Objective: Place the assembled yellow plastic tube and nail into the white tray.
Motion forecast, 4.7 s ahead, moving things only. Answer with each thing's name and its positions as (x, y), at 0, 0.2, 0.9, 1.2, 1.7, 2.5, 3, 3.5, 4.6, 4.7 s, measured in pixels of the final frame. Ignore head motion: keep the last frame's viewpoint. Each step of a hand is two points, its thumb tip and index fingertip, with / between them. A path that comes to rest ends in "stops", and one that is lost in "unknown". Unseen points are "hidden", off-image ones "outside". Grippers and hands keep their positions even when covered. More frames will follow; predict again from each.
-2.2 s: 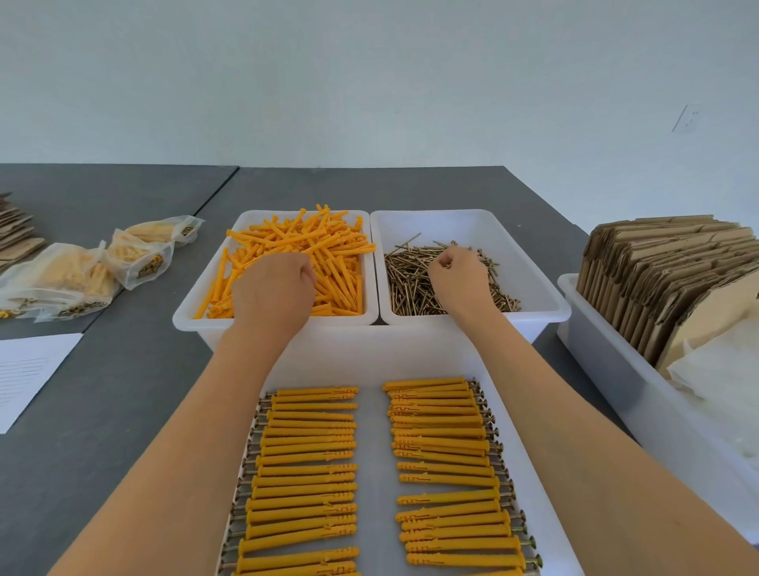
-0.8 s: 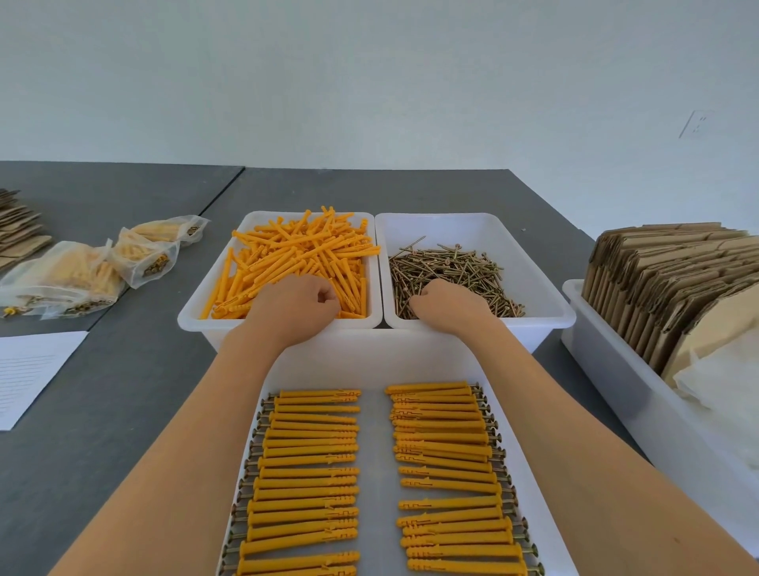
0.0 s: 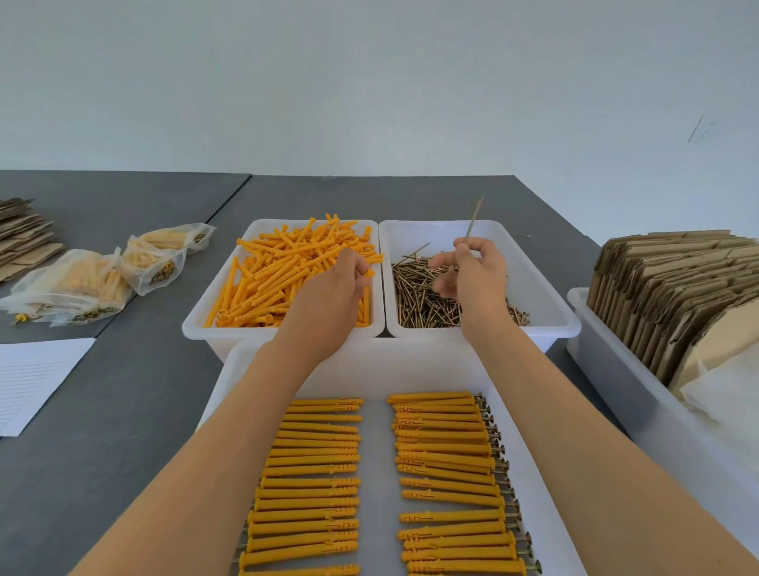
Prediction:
yellow plastic tube: hidden (372, 274) (375, 279) (369, 262) (339, 282) hidden hidden hidden hidden hidden
metal nail: (472, 222) (463, 247) (407, 263) (386, 241) (340, 239) hidden hidden hidden hidden hidden
left hand: (362, 274)/(363, 272) (366, 276)/(368, 271) (372, 281)/(374, 281) (359, 271)/(365, 271) (335, 249)/(340, 247) (490, 445)/(481, 438) (492, 449)/(488, 444) (495, 455)/(480, 444) (354, 306)/(353, 296) (351, 308)/(363, 305)
right hand: (463, 247)/(455, 242) (426, 246)/(427, 249) (372, 271)/(381, 278) (361, 274)/(378, 271) (376, 264)/(382, 271) (471, 272)/(459, 264) (467, 275)/(453, 266) (466, 273)/(450, 266) (413, 308)/(411, 302) (411, 307)/(406, 311)

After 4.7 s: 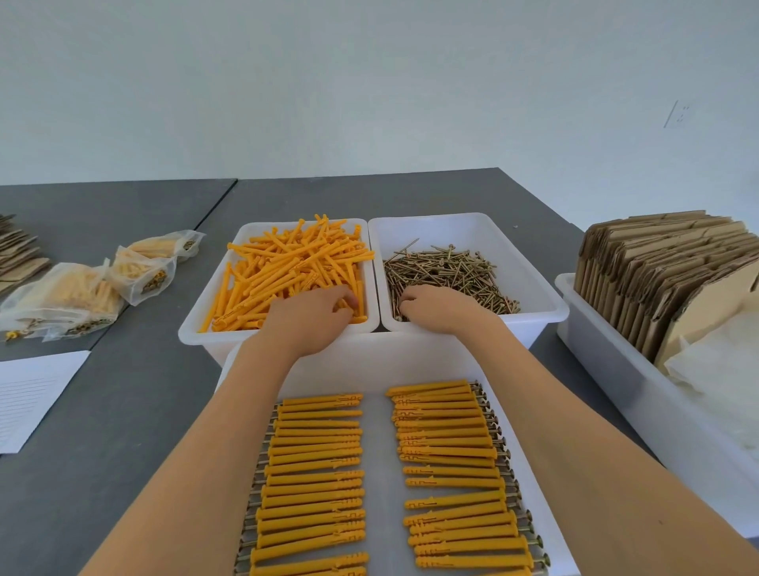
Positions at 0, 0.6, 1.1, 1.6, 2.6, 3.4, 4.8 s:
yellow plastic tube: hidden hidden (354, 237) (375, 269) (447, 292) hidden hidden
metal nail: hidden (395, 315) (445, 229) (421, 243) (460, 286) hidden hidden
left hand: (345, 306)/(356, 303) (333, 271)/(341, 247) (360, 266)/(370, 262) (374, 272)/(372, 276) (449, 296)/(443, 310) (497, 464)/(486, 441) (334, 304)/(337, 326)
right hand: (404, 303)/(399, 306) (407, 291)/(423, 308) (430, 243)/(426, 237) (442, 219)/(413, 244) (490, 254)/(472, 252) (472, 265)/(459, 253) (436, 296)/(439, 301)

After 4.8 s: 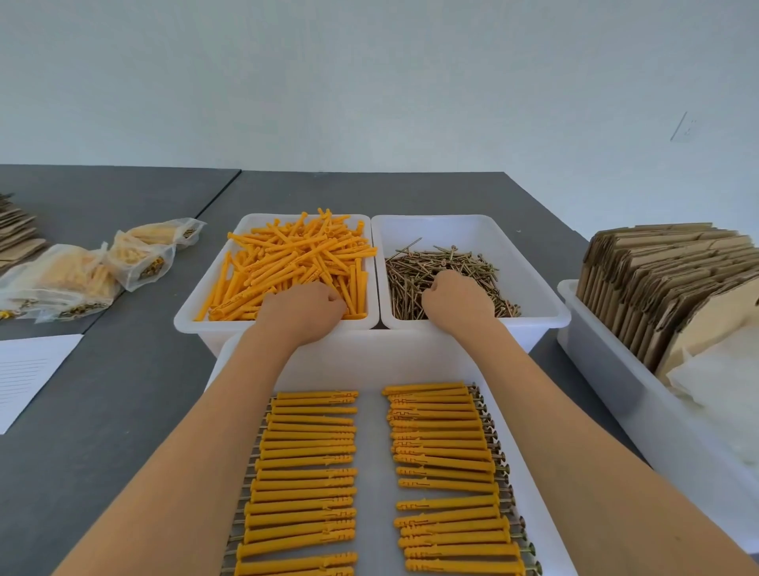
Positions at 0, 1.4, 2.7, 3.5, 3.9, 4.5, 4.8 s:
yellow plastic tube: hidden (360, 271) (490, 469) hidden hidden hidden hidden
metal nail: hidden (397, 251) (507, 470) hidden hidden hidden hidden
metal nail: hidden hidden hidden hidden hidden (440, 240) (405, 247)
left hand: (334, 299)/(336, 321) (358, 269)/(356, 295) (493, 473)/(479, 444) (365, 260)/(367, 270) (340, 297)/(336, 297) (329, 295)/(342, 289) (345, 265)/(345, 280)
right hand: (438, 296)/(440, 301) (410, 240)/(399, 247) (468, 262)/(455, 252) (412, 301)/(416, 318) (419, 298)/(429, 308) (445, 235)/(436, 238) (430, 232)/(417, 238)

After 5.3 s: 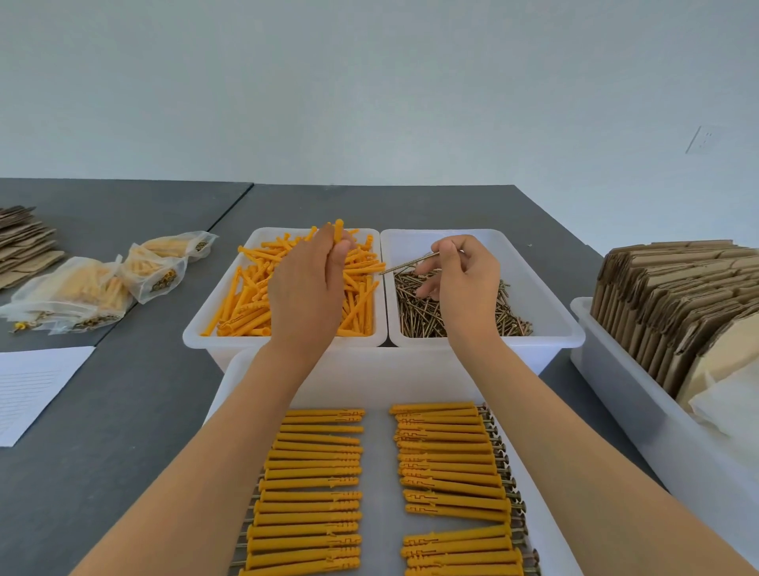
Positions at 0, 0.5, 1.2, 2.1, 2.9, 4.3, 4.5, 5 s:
yellow plastic tube: (338, 233) (384, 274) (383, 275) hidden (459, 513) stops
metal nail: (419, 259) (443, 260) (399, 256) hidden (524, 524) stops
yellow plastic tube: hidden hidden hidden hidden hidden (376, 274) (386, 286) (385, 283)
metal nail: hidden hidden hidden hidden hidden (438, 275) (454, 259) (455, 251)
left hand: (341, 232)/(348, 244) (363, 282)/(384, 270) (377, 284)/(383, 287) (499, 498)/(480, 488) (335, 306)/(327, 302) (363, 288)/(365, 290) (370, 296)/(373, 301) (374, 293)/(373, 290)
right hand: (451, 244)/(434, 251) (474, 250)/(454, 252) (448, 238)/(417, 244) (482, 280)/(461, 274) (419, 318)/(419, 328) (450, 273)/(433, 270) (455, 262)/(458, 245) (456, 257)/(480, 230)

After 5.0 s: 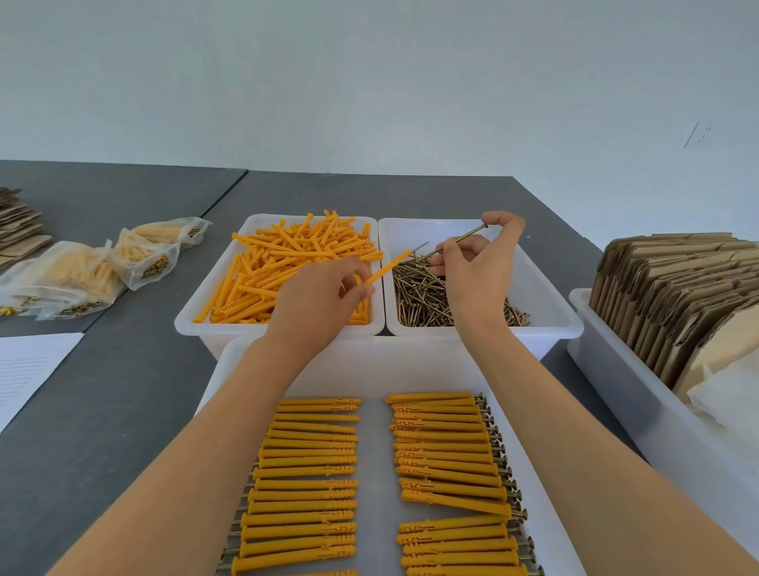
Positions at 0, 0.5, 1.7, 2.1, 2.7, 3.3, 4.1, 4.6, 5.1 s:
yellow plastic tube: (383, 271) (386, 300) (443, 404) (516, 515) hidden hidden hidden hidden hidden
metal nail: (455, 240) (435, 239) (504, 349) (536, 516) hidden hidden hidden hidden hidden
yellow plastic tube: hidden hidden hidden hidden hidden hidden hidden (370, 281) (394, 256)
metal nail: hidden hidden hidden hidden hidden hidden (425, 255) (407, 261) (407, 243)
left hand: (372, 282)/(371, 278) (392, 249)/(390, 273) (528, 376)/(474, 380) (542, 542)/(506, 506) (520, 525)/(493, 485) (334, 280)/(335, 293) (348, 271)/(358, 278) (368, 276)/(373, 280) (399, 253)/(402, 258)
right hand: (456, 246)/(481, 219) (445, 236)/(476, 215) (491, 265)/(472, 267) (475, 268)/(458, 265) (471, 270)/(454, 268) (426, 315)/(427, 325) (456, 235)/(429, 251) (446, 237)/(420, 250) (455, 220)/(418, 242)

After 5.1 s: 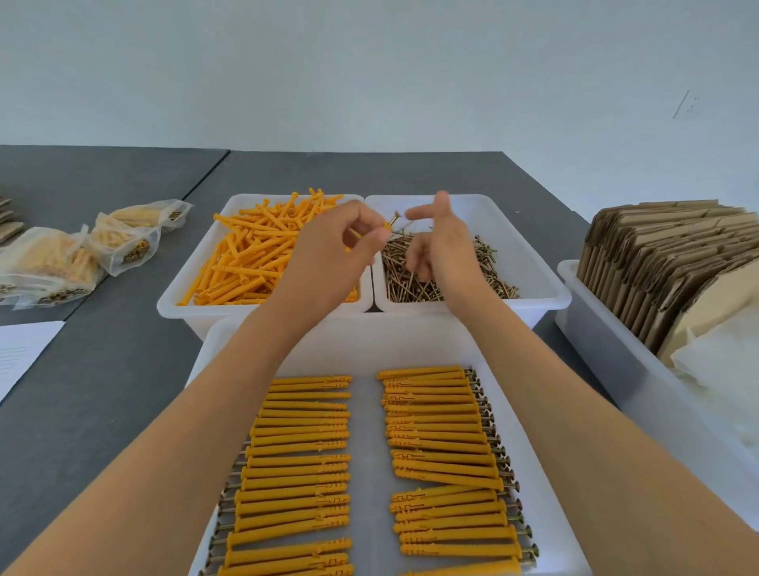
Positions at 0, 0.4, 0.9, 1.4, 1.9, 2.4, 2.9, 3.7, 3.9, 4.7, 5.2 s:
yellow plastic tube: (381, 233) (455, 456) (454, 474) (454, 491) stops
metal nail: (394, 219) (512, 447) (515, 474) (518, 503) stops
yellow plastic tube: hidden hidden hidden hidden hidden hidden hidden (360, 242) (366, 247) (383, 255) (427, 306)
metal nail: hidden hidden hidden hidden hidden hidden (434, 233) (442, 231) (435, 235) (404, 240) (452, 251)
left hand: (385, 229)/(389, 233) (504, 452)/(494, 441) (510, 492)/(494, 468) (409, 266)/(404, 279) (338, 280)/(323, 308) (321, 263)/(328, 259) (306, 258)/(317, 261) (342, 238)/(353, 256) (349, 251)/(360, 263) (375, 260)/(382, 262) (442, 296)/(437, 302)
right hand: (442, 194)/(405, 218) (493, 233)/(462, 236) (483, 234)/(453, 237) (415, 279)/(427, 287) (425, 279)/(431, 291) (434, 234)/(433, 225) (433, 232)/(442, 221) (422, 223)/(415, 224) (454, 208)/(409, 234) (395, 210)/(376, 259) (521, 225)/(484, 233)

